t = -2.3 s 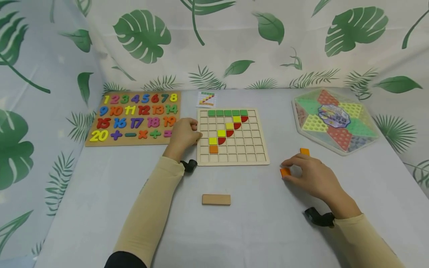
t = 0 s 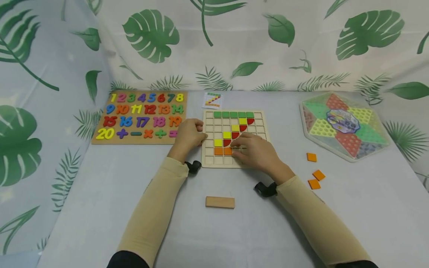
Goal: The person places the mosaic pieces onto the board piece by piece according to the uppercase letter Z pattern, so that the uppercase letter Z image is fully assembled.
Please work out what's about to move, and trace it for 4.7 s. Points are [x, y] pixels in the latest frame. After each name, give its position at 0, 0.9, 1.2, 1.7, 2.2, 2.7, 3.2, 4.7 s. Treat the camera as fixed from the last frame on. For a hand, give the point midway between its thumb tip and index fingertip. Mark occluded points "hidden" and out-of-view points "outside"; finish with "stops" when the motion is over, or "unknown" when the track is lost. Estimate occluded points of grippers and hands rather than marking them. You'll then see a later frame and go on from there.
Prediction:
orange square tile: [312, 157] [312, 157] [312, 157] [309, 157] [271, 151] [239, 151] stops
right hand: [240, 151] [297, 155] [314, 158] [314, 158] [278, 151] [245, 152] [243, 152] [323, 171]

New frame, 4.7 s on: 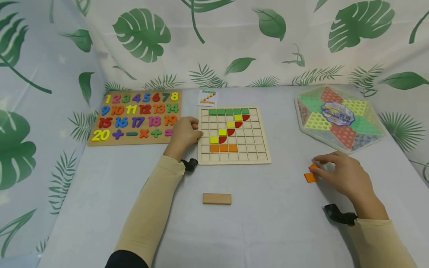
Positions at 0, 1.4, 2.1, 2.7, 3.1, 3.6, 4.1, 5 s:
orange square tile: [313, 167] [260, 149] [242, 147] stops
orange square tile: [310, 177] [310, 177] [310, 177] [310, 177] [310, 177] [310, 177] [308, 178] [263, 153]
right hand: [318, 165] [266, 150] [246, 148] [257, 148] [283, 161] [309, 178] [312, 180] [269, 153]

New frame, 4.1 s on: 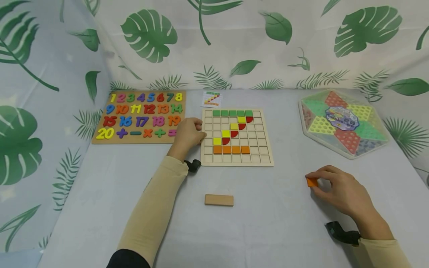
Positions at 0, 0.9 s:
orange square tile: [312, 182] [266, 156]
right hand: [316, 184] [272, 156]

